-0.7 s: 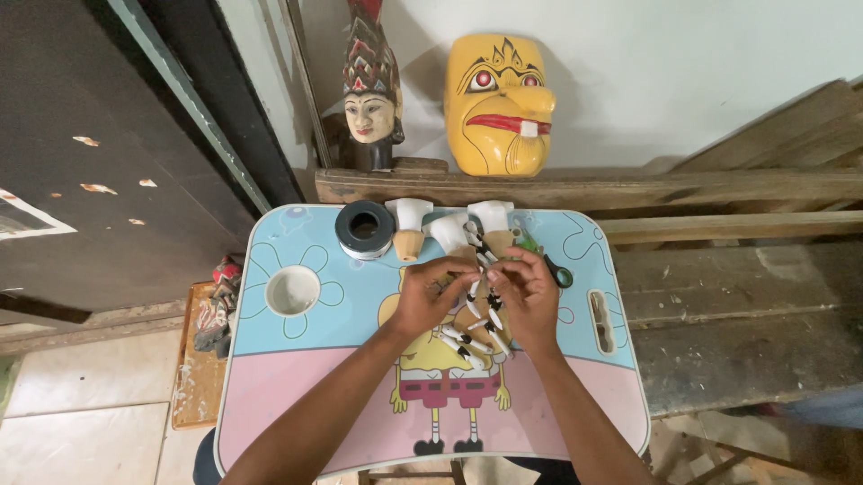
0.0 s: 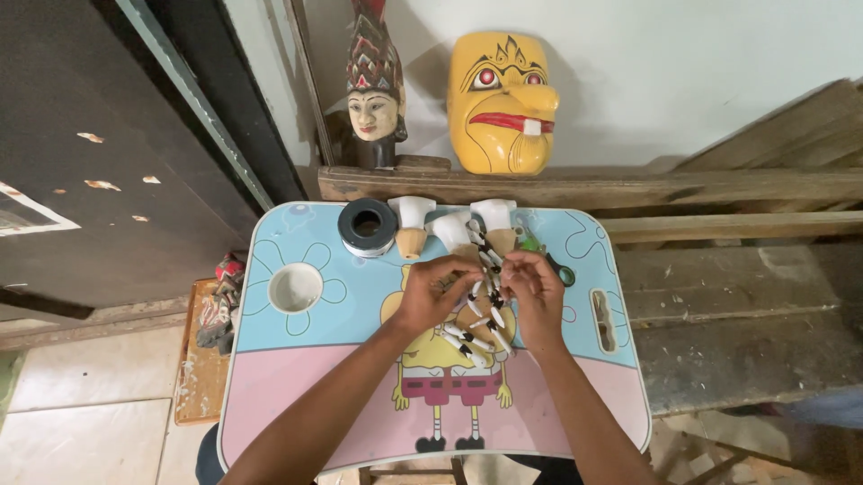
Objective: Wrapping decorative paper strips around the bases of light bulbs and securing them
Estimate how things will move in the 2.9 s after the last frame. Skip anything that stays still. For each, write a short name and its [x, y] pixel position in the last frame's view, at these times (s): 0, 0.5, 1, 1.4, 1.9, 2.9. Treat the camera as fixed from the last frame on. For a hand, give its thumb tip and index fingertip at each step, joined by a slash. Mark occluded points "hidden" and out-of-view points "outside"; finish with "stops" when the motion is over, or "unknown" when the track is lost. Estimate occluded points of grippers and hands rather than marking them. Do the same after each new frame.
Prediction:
small white and black jointed strip: [473, 292] [464, 281] [462, 279] stops
left hand: [481, 272]/[485, 271] [464, 254]/[466, 253] [461, 252]/[462, 250] stops
right hand: [507, 272]/[506, 256] [492, 276]/[492, 265] [479, 292]/[484, 283] [485, 290]/[490, 293] [504, 270]/[506, 278] [487, 274]/[488, 262]

